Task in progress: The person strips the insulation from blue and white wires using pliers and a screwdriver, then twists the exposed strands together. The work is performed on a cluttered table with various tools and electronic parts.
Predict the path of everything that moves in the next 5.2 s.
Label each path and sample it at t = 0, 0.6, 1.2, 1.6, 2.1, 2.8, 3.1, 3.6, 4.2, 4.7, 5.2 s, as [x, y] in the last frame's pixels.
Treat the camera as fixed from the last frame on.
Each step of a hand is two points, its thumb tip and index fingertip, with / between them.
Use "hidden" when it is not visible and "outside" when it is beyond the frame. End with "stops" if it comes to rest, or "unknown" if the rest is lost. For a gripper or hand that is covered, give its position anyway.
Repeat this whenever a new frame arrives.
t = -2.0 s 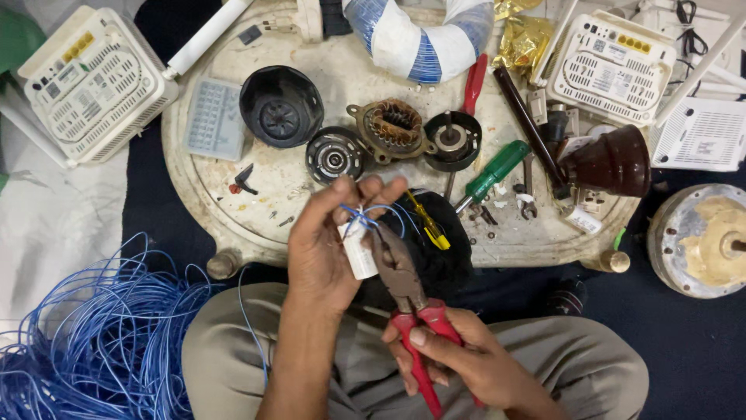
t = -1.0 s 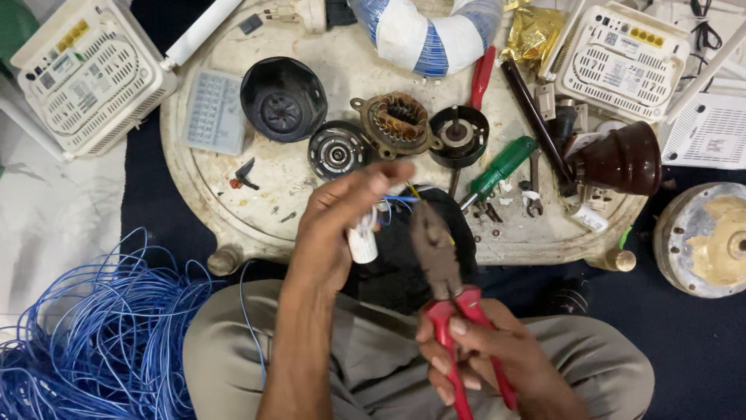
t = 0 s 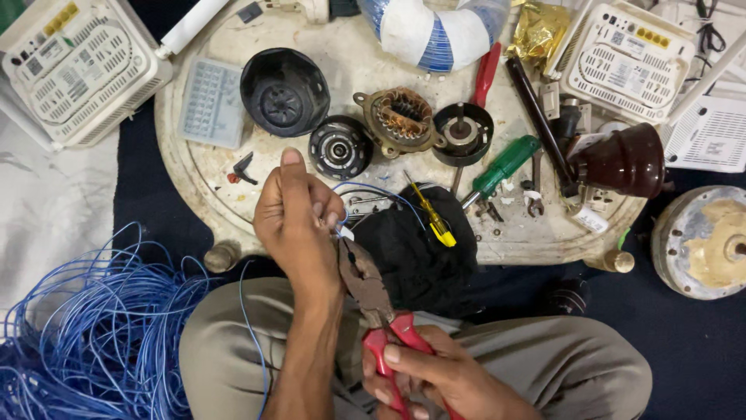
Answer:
red-handled pliers: [380, 316] [381, 315] [393, 316] [400, 308] [398, 324] [411, 326] [412, 331] [402, 355] [391, 351] [386, 346] [385, 337]
white capacitor with blue wires: [344, 232] [346, 233] [356, 231] [344, 217] [343, 224] [358, 234] [359, 239] [359, 250] [355, 245] [357, 245] [365, 247]
left hand: [285, 157]/[306, 201] [288, 160]/[312, 200] [328, 144]/[339, 178] [299, 143]/[320, 175] [288, 141]/[311, 174] [335, 154]/[352, 186] [336, 155]/[353, 192] [344, 170]/[340, 219] [318, 161]/[322, 210] [318, 162]/[324, 205] [327, 168]/[333, 202]
right hand: [387, 355]/[372, 366] [382, 355]/[370, 362] [395, 350]/[378, 336] [396, 339]/[376, 328] [397, 357]/[371, 328] [414, 359]/[381, 352] [414, 370]/[380, 366] [410, 396]/[403, 413] [392, 391]/[395, 414] [397, 383]/[394, 389] [374, 378]/[371, 381]

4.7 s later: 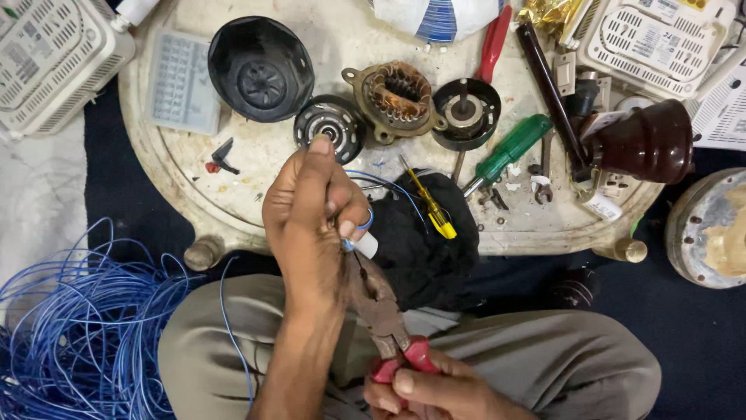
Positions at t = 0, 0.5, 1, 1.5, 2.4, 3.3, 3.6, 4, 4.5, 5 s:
red-handled pliers: [392, 339] [390, 329] [392, 329] [387, 317] [411, 276] [398, 291] [391, 283] [399, 276] [399, 277] [417, 264]
white capacitor with blue wires: [364, 243] [371, 241] [372, 237] [362, 229] [349, 215] [339, 221] [336, 225] [340, 223] [343, 220] [357, 215]
left hand: [317, 144]/[325, 195] [327, 148]/[334, 189] [329, 146]/[335, 191] [311, 140]/[320, 187] [323, 120]/[333, 154] [296, 123]/[302, 180] [291, 124]/[303, 174] [296, 124]/[309, 170] [303, 122]/[313, 170] [350, 116]/[347, 167]
right hand: [403, 379]/[400, 385] [379, 373]/[375, 375] [380, 367]/[377, 371] [385, 358]/[383, 361] [408, 306]/[397, 311] [395, 332]/[384, 337] [393, 321]/[391, 315] [405, 305]/[405, 291] [405, 317]/[393, 312] [415, 303]/[404, 280]

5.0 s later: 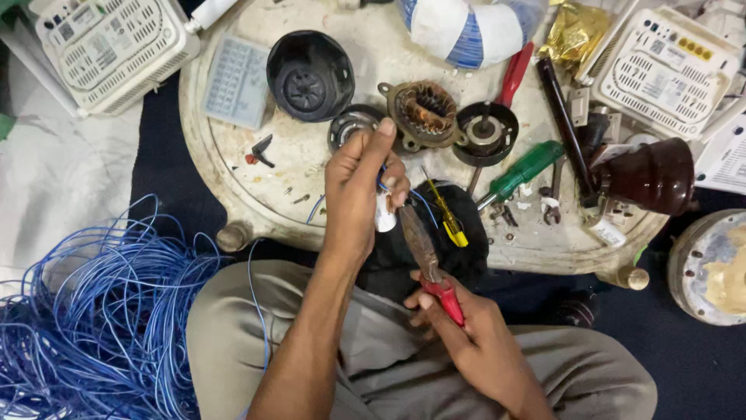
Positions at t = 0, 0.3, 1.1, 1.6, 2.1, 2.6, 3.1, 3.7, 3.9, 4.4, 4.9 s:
red-handled pliers: [429, 268] [446, 273] [470, 273] [500, 254] [512, 240] [537, 236] [513, 253] [475, 265] [475, 262] [486, 247] [477, 245]
white capacitor with blue wires: [384, 212] [380, 208] [398, 228] [419, 246] [435, 242] [411, 224] [403, 259] [402, 256] [401, 253] [419, 213] [422, 252]
left hand: [386, 127]/[379, 170] [364, 123]/[377, 151] [401, 156]/[399, 196] [451, 193]/[421, 223] [469, 200]/[445, 194] [460, 240]/[466, 228] [441, 208]/[455, 213] [431, 189]/[452, 197] [434, 189]/[451, 191] [462, 200]/[461, 188] [455, 198]/[458, 190]
right hand: [426, 304]/[416, 283] [439, 302]/[409, 297] [454, 304]/[434, 274] [459, 298]/[462, 263] [474, 280]/[472, 250] [492, 268]/[493, 237] [483, 267]/[467, 237] [453, 276]/[446, 252] [454, 276]/[446, 256] [466, 253]/[466, 230] [465, 249]/[516, 205]

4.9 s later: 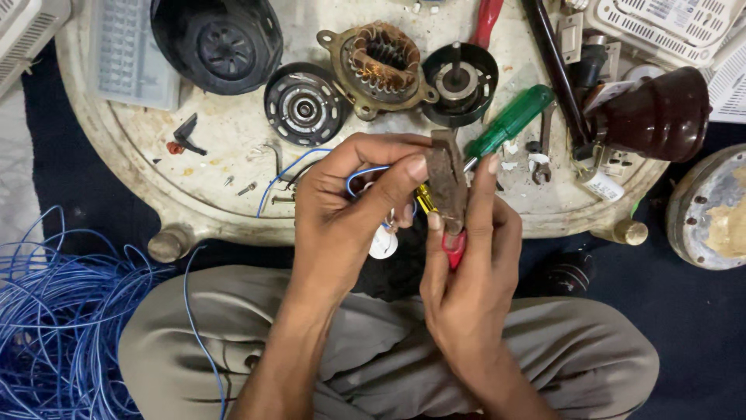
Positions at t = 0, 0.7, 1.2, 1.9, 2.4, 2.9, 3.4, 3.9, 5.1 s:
red-handled pliers: [451, 217] [441, 210] [439, 207] [442, 210] [442, 206] [443, 212] stops
left hand: [418, 165]/[422, 153] [403, 166]/[410, 161] [404, 167]/[411, 154] [406, 167]/[411, 158] [410, 165]/[410, 157] [415, 175]/[419, 162] [418, 177]/[416, 161] stops
right hand: [438, 221]/[496, 166] [427, 218]/[484, 162] [430, 216]/[482, 156] [430, 215]/[455, 184] [429, 211]/[464, 158] [430, 209]/[485, 154] [426, 217]/[479, 156] [422, 217]/[475, 155] [422, 218]/[479, 162]

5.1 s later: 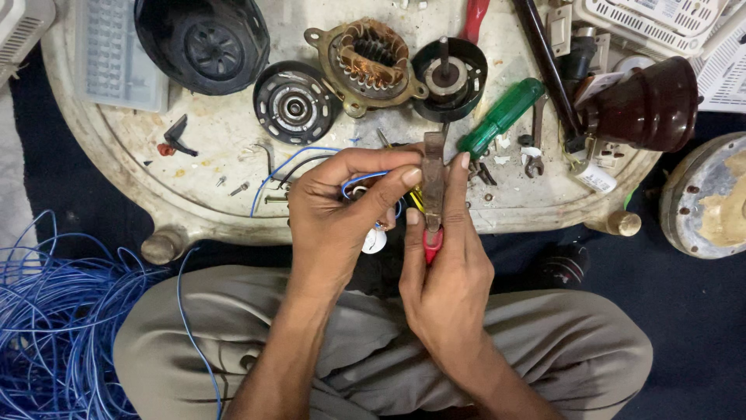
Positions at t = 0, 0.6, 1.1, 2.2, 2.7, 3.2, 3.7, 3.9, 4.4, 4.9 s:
red-handled pliers: [432, 213] [433, 212] [435, 213] [439, 210] [446, 210] [446, 213] [436, 209] [462, 206] [412, 224] [394, 228]
white capacitor with blue wires: [374, 236] [376, 239] [375, 237] [367, 235] [366, 199] [365, 200] [357, 192] [381, 229] [359, 233] [356, 231]
left hand: [410, 178]/[407, 160] [407, 183]/[408, 163] [411, 182]/[411, 162] [408, 173]/[409, 156] [417, 179]/[414, 156] [411, 178]/[414, 156] [408, 175]/[400, 154] [409, 168]/[397, 190] [312, 135]/[342, 175] [301, 140]/[325, 185]
right hand: [414, 216]/[469, 159] [413, 216]/[469, 159] [418, 217]/[453, 166] [410, 227]/[398, 207] [417, 214]/[422, 188] [422, 216]/[431, 190] [413, 222]/[399, 218] [431, 207]/[423, 202] [393, 238]/[380, 230] [386, 244]/[368, 230]

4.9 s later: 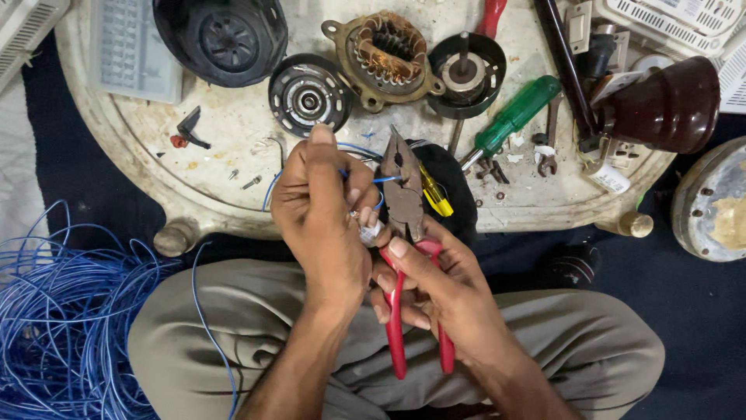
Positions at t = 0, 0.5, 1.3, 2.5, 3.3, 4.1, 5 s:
red-handled pliers: [407, 229] [407, 225] [455, 214] [497, 196] [461, 212] [452, 209] [429, 223]
white capacitor with blue wires: [371, 231] [374, 228] [372, 236] [381, 242] [376, 197] [373, 188] [357, 180]
left hand: [318, 138]/[340, 183] [322, 142]/[346, 186] [320, 128]/[326, 178] [424, 179]/[432, 170] [427, 182]/[424, 174] [427, 158]/[425, 141] [397, 144]/[396, 120]
right hand: [399, 244]/[380, 230] [399, 242]/[383, 239] [437, 228]/[428, 198] [474, 203]/[462, 182] [436, 222]/[434, 191] [432, 217]/[419, 185] [436, 240]/[410, 207]

